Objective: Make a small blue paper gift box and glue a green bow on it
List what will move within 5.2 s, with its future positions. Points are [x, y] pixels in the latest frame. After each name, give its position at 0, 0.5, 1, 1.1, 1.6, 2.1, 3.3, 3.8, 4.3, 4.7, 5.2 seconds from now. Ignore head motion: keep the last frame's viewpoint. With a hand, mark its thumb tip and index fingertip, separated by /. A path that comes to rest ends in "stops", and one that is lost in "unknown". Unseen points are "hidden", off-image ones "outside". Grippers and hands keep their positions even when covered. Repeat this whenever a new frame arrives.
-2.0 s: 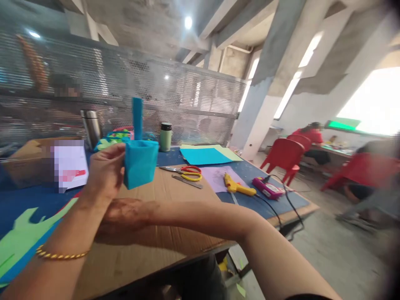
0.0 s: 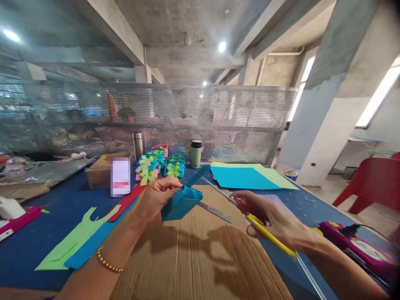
blue paper box: [181, 204] [186, 214] [188, 217] [187, 217] [186, 218] [187, 205] [179, 196] [197, 216] [205, 236] [206, 246] [209, 260]
red and yellow scissors: [249, 216] [234, 217] [233, 219] [233, 219] [233, 219] [233, 210] [223, 204] stops
small blue paper strip: hidden hidden hidden hidden hidden [196, 211] [195, 221] hidden hidden hidden hidden
left hand: [186, 188]/[184, 191] [192, 197]/[190, 202] [196, 198]/[191, 206] [197, 199]/[191, 206] [196, 201]/[189, 206] [189, 193]/[189, 196] [181, 182]/[181, 184] [198, 204]/[200, 206] [206, 219]/[210, 224] [210, 227]/[212, 233] [215, 240]/[214, 246]
right hand: [240, 230]/[229, 199] [225, 232]/[220, 206] [224, 233]/[218, 213] [223, 234]/[217, 214] [224, 232]/[219, 217] [227, 215]/[228, 205] [207, 229]/[207, 227] [324, 295]/outside [230, 234]/[222, 224] [223, 234]/[213, 233] [226, 241]/[228, 253]

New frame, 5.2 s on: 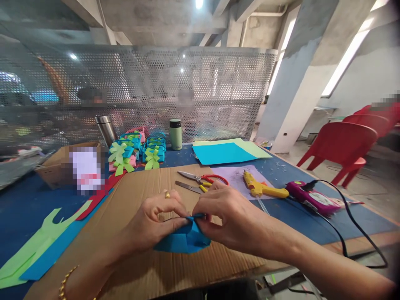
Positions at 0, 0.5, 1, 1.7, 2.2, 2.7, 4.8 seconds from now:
blue paper box: [184, 239] [185, 239] [183, 226] [182, 224] [177, 211] [152, 188] [158, 194]
yellow hot glue gun: [258, 187] [258, 187] [258, 187] [253, 187] [254, 184] [206, 195] [210, 199]
left hand: [190, 219]/[189, 225] [191, 220]/[186, 230] [185, 209]/[185, 219] [183, 208]/[184, 218] [181, 193]/[178, 203] [153, 171]/[154, 176] [162, 178]/[162, 185]
right hand: [203, 217]/[203, 229] [205, 217]/[212, 228] [214, 204]/[215, 206] [268, 192]/[264, 194] [254, 196]/[245, 185] [201, 205]/[190, 194] [204, 211]/[198, 205]

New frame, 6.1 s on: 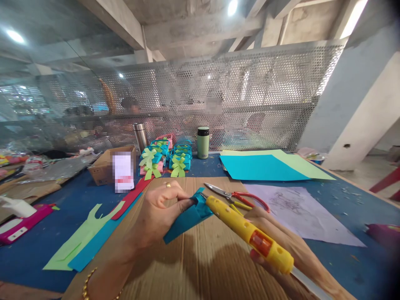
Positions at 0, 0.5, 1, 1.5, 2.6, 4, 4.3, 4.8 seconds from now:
blue paper box: [189, 217] [189, 217] [189, 216] [199, 239] [206, 257] [205, 263] stops
yellow hot glue gun: hidden hidden [282, 218] [310, 236] stops
left hand: [193, 198]/[193, 206] [193, 199]/[192, 207] [191, 197]/[191, 202] [208, 215]/[204, 224] [212, 231]/[208, 243] [212, 236]/[205, 249] stops

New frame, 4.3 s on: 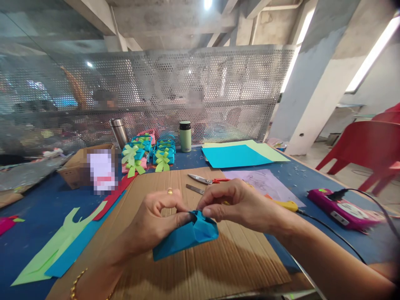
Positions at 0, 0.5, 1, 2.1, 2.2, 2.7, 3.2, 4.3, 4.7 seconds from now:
blue paper box: [187, 235] [186, 237] [186, 239] [186, 246] [186, 247] [186, 245] [185, 246] [181, 242] [180, 235]
left hand: [194, 213]/[189, 225] [194, 214]/[189, 225] [194, 215]/[186, 228] [197, 222]/[186, 233] [197, 223]/[186, 234] [196, 220]/[186, 232] [197, 222]/[184, 234] [196, 220]/[184, 230] [192, 212]/[183, 223]
right hand: [199, 216]/[198, 218] [201, 214]/[197, 220] [204, 214]/[203, 225] [208, 219]/[213, 234] [208, 220]/[214, 235] [209, 222]/[212, 230] [209, 222]/[212, 232] [208, 219]/[211, 228] [205, 211]/[207, 221]

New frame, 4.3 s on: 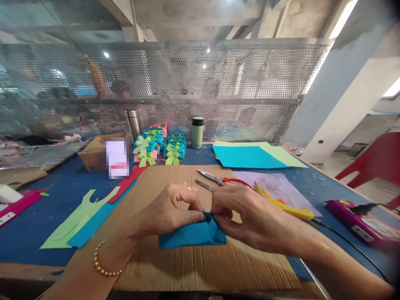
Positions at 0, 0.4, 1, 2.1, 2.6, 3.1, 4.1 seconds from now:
left hand: [210, 215]/[196, 223] [205, 207]/[195, 216] [209, 215]/[195, 220] [206, 211]/[198, 220] [208, 214]/[196, 222] [209, 216]/[199, 224] [207, 212]/[197, 222]
right hand: [221, 215]/[224, 225] [218, 208]/[220, 218] [215, 212]/[215, 223] [216, 213]/[218, 220] [219, 217]/[229, 226] [216, 218]/[224, 227] [217, 217]/[224, 227]

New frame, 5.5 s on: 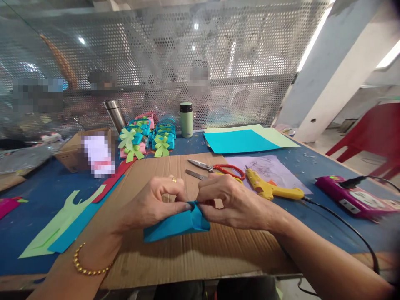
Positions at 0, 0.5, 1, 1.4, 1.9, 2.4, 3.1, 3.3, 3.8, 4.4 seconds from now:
blue paper box: [178, 224] [182, 178] [190, 189] [193, 165] [184, 172] [187, 184] [184, 173] [184, 174] [195, 182] [189, 179]
left hand: [193, 202]/[180, 213] [171, 172]/[180, 172] [184, 190]/[196, 184] [183, 176]/[185, 162] [182, 166]/[179, 172] [185, 178]/[185, 179] [184, 176]/[185, 185] [185, 179]/[187, 187] [200, 192]/[197, 191] [169, 170]/[173, 154]
right hand: [200, 206]/[218, 215] [204, 163]/[207, 180] [198, 176]/[193, 188] [200, 168]/[194, 159] [189, 193]/[184, 175] [195, 177]/[197, 182] [193, 181]/[188, 172] [199, 174]/[190, 167] [202, 173]/[195, 177] [205, 167]/[197, 172]

